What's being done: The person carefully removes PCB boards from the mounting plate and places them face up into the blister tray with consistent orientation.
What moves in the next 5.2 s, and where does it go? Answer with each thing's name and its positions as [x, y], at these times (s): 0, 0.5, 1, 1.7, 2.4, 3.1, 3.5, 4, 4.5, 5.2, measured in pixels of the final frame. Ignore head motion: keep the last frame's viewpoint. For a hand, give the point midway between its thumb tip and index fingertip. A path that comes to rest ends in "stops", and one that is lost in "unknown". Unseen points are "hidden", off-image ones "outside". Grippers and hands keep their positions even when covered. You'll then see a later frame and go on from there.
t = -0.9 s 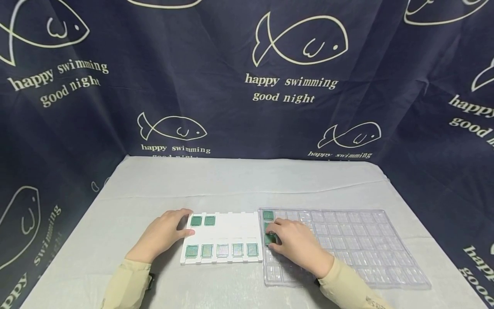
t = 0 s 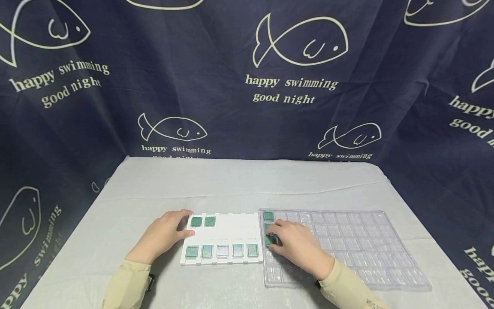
right hand: [273, 244] [273, 244] [274, 244] [271, 242] [267, 239] [263, 235] [259, 231] [255, 228] [249, 224] [236, 223]

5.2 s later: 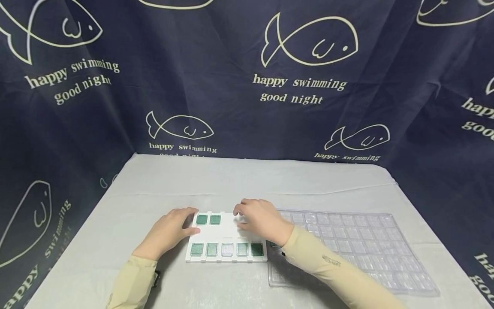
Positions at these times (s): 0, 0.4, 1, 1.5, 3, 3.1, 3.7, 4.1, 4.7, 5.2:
right hand: [241, 222] [233, 220] [224, 217] [218, 219] [218, 222] [218, 222] [219, 221] [220, 222] [223, 223] [227, 225]

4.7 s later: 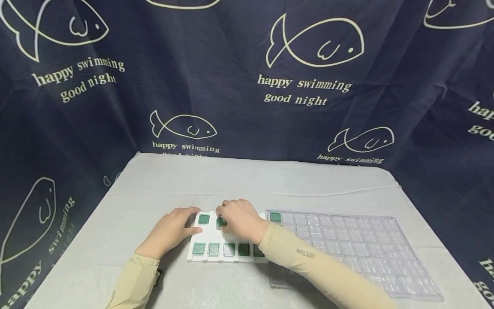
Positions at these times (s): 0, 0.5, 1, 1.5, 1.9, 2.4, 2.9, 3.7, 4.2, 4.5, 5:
small green square PCB: [222, 222] [227, 223] [233, 227] [237, 229] [242, 231] [249, 234] [254, 235] [258, 239] [260, 242] [262, 244] [265, 247]
right hand: [225, 223] [229, 226] [236, 230] [241, 232] [245, 234] [252, 235] [258, 238] [263, 241] [265, 244] [266, 246] [268, 250]

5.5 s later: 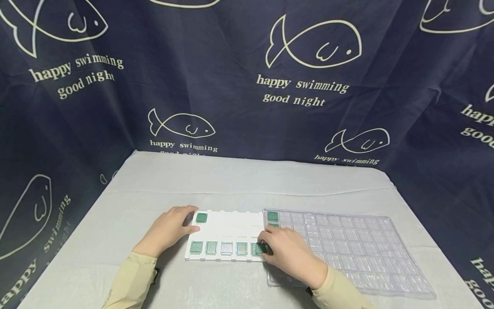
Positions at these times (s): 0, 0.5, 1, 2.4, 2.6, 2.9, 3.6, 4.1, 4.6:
small green square PCB: [264, 248] [266, 249] [269, 250] [275, 255] stops
right hand: [266, 251] [269, 253] [274, 254] [280, 260] [280, 260] [280, 260] [280, 260] [279, 259] [273, 253]

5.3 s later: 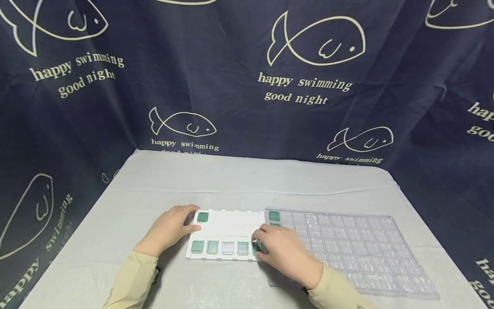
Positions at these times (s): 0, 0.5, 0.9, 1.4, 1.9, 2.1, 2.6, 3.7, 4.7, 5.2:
small green square PCB: [257, 247] [258, 248] [258, 248] [258, 248] [258, 247] [258, 247] [259, 248] [269, 252] [278, 265] [278, 270]
right hand: [260, 249] [262, 250] [262, 251] [262, 250] [261, 250] [261, 249] [262, 251] [271, 255] [281, 268] [281, 276]

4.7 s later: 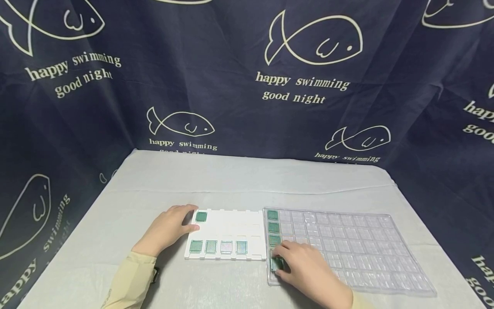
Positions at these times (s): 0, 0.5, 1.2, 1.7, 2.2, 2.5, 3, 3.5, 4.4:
right hand: [279, 267] [280, 274] [280, 276] [280, 276] [280, 276] [279, 275] [276, 272] [273, 257] [258, 243]

